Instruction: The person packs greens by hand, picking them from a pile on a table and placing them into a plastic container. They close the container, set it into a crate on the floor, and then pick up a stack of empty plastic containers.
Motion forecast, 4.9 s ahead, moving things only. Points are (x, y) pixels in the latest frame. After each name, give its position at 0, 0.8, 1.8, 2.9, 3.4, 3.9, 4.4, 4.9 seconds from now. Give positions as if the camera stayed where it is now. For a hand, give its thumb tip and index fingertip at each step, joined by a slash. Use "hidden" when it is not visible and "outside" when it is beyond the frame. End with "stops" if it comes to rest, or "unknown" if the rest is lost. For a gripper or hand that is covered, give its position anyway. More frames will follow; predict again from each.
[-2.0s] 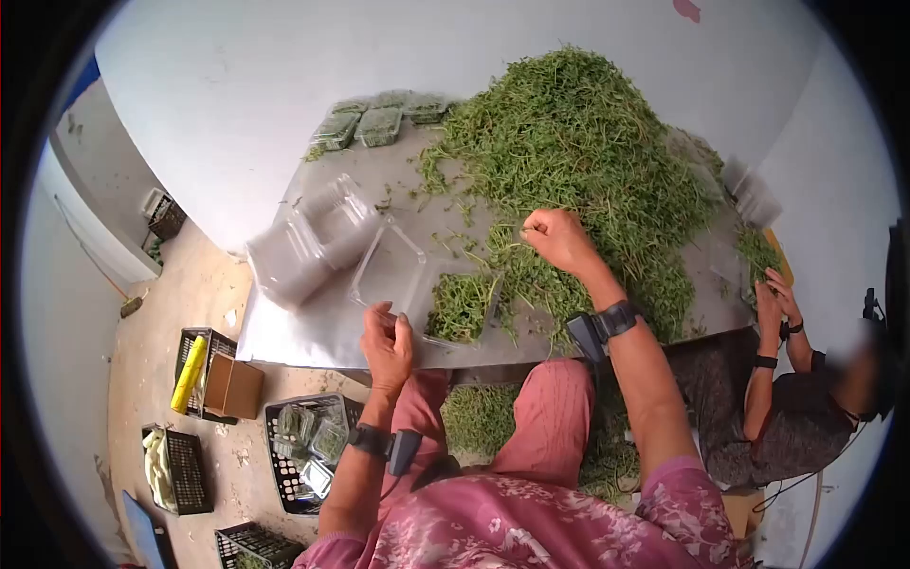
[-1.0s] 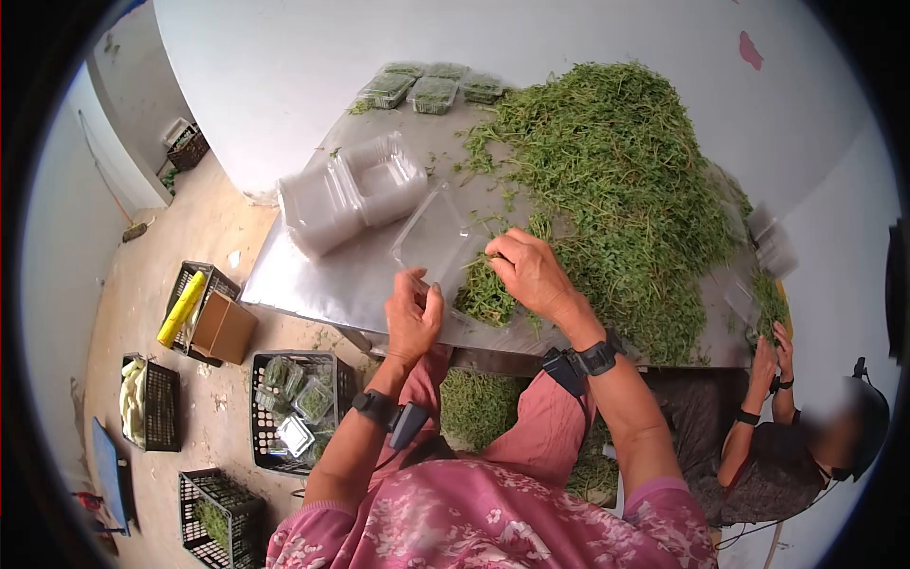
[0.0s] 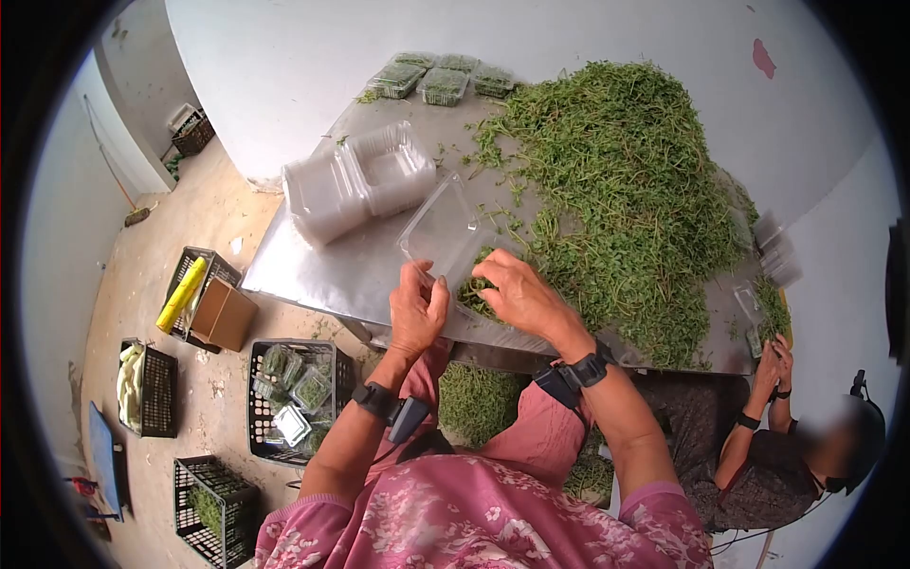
right hand: (487, 291)/(480, 274) (481, 289)/(483, 287) (485, 296)/(482, 276) (550, 235)/(549, 223) (551, 233)/(551, 219) (505, 241)/(494, 217) (571, 259)/(564, 255) (589, 291)/(576, 273)

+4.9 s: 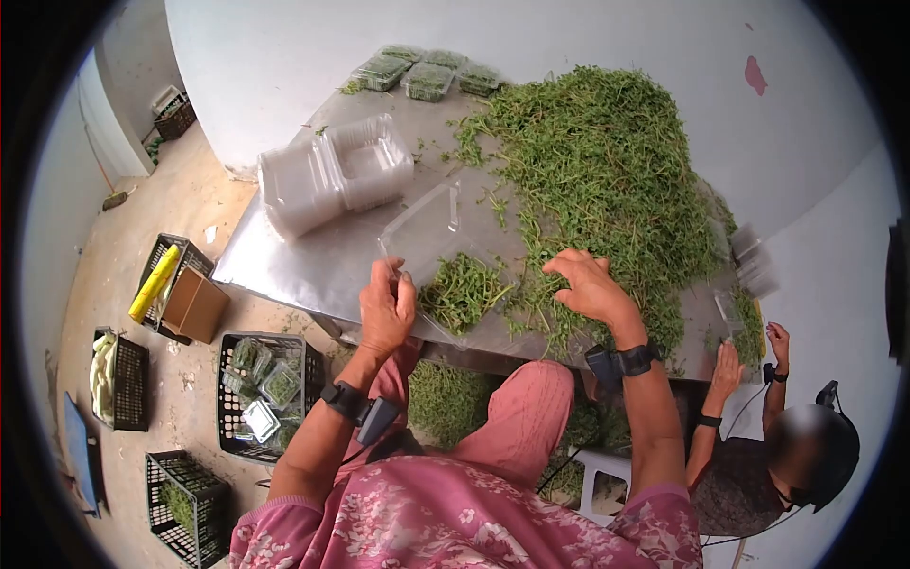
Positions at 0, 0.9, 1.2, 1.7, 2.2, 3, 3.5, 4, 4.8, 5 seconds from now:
small bunch of green sprigs: hidden hidden (559, 271) (571, 256) (526, 262) (449, 288) (451, 295) (461, 282) (458, 277) (447, 282)
right hand: (563, 295)/(551, 277) (568, 269)/(579, 255) (542, 283)/(569, 272) (567, 260)/(575, 245) (520, 258)/(527, 256) (458, 300)/(451, 275) (465, 306)/(458, 283) (481, 278)/(474, 266) (477, 272)/(465, 258) (469, 285)/(456, 279)

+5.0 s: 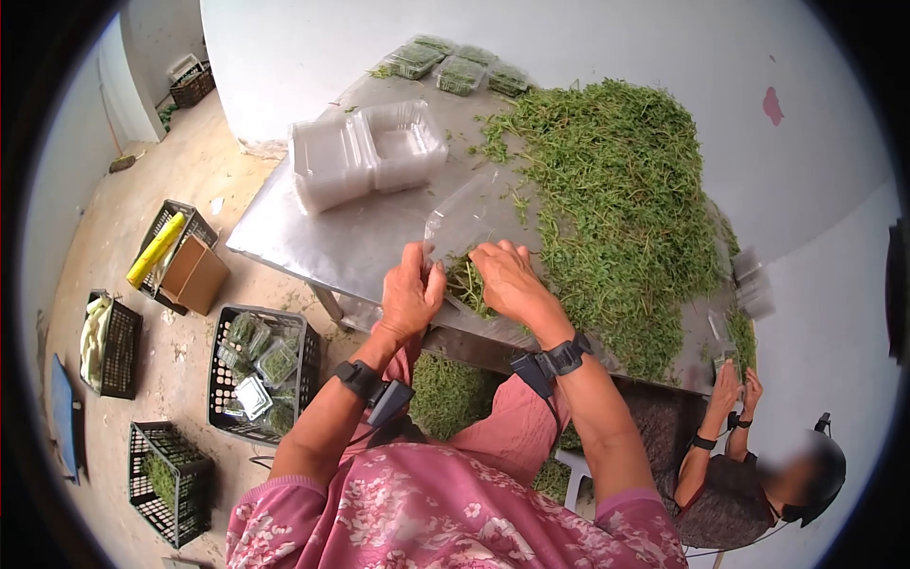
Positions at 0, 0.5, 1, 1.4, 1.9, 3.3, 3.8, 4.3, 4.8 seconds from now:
small bunch of green sprigs: hidden hidden hidden hidden (598, 289) (595, 275) (587, 279) (581, 284) (589, 272)
right hand: (491, 275)/(478, 268) (502, 265)/(491, 251) (477, 290)/(467, 285) (489, 283)/(484, 276) (592, 295)/(608, 300) (597, 287)/(599, 275) (585, 282)/(590, 277) (573, 288)/(586, 275) (579, 272)/(586, 261)

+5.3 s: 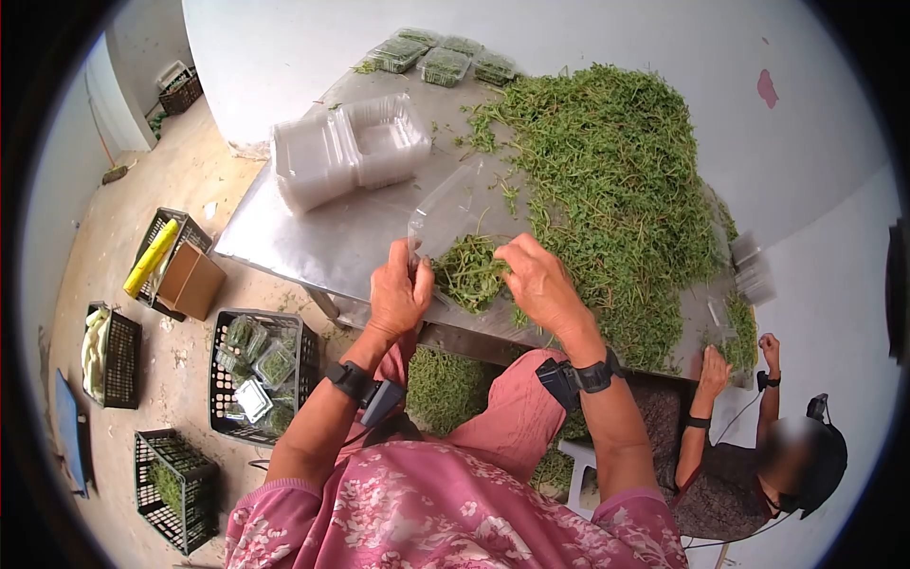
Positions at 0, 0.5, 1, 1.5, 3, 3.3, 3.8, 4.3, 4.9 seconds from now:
small bunch of green sprigs: (496, 265) (488, 266) (491, 270) (481, 272) (474, 278) (474, 278) (474, 278) (467, 284) hidden
right hand: (511, 273)/(503, 253) (514, 274)/(496, 250) (514, 278)/(502, 263) (499, 275)/(487, 273) (488, 284)/(483, 279) (488, 280)/(482, 279) (490, 280)/(482, 282) (476, 293)/(475, 293) (566, 268)/(569, 250)

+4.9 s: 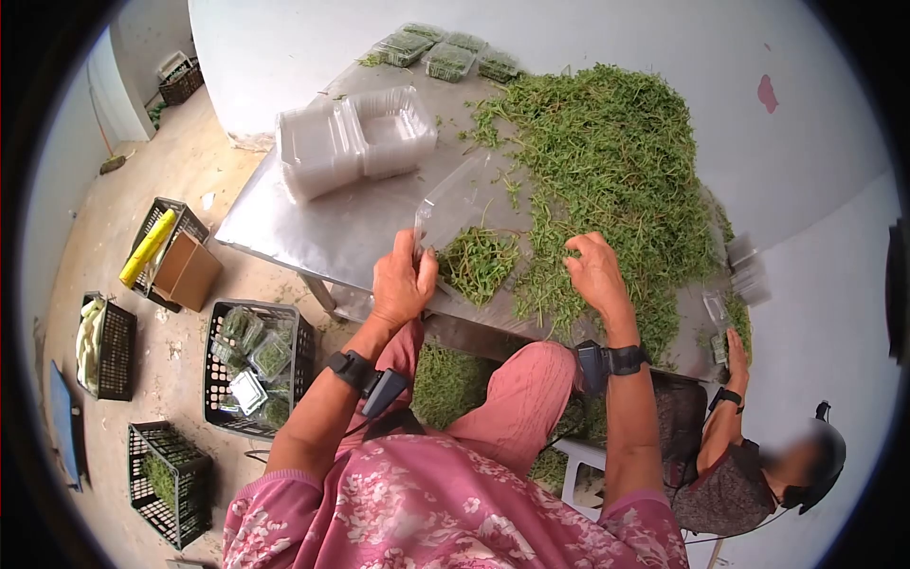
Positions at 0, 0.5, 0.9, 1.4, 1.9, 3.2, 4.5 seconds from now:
handful of green sprigs: (572, 252) (586, 248) (574, 219) (575, 239) (588, 230) (581, 227) (496, 247)
right hand: (568, 262)/(570, 245) (589, 258)/(588, 254) (572, 227)/(574, 218) (570, 251)/(581, 234) (582, 237)/(588, 224) (579, 230)/(582, 215) (504, 252)/(502, 241)

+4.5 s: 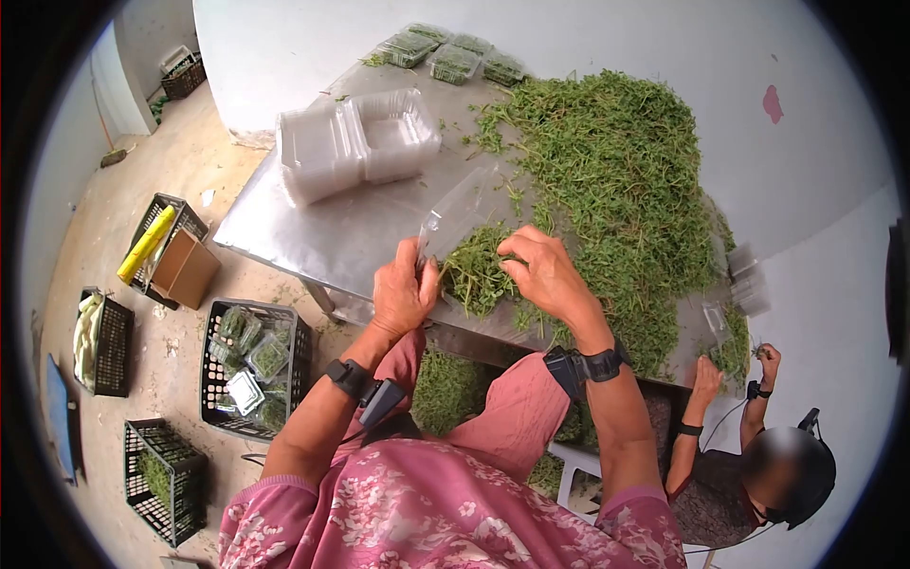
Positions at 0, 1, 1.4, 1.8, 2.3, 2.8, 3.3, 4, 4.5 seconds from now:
handful of green sprigs: (499, 259) (461, 267) (453, 265) (456, 269) (457, 271) (453, 274) (452, 275) (467, 267) (468, 266)
right hand: (506, 264)/(505, 252) (471, 282)/(462, 261) (461, 280)/(449, 254) (465, 273)/(457, 261) (464, 271)/(455, 258) (462, 277)/(450, 266) (465, 282)/(451, 271) (485, 257)/(481, 247) (499, 244)/(498, 240)

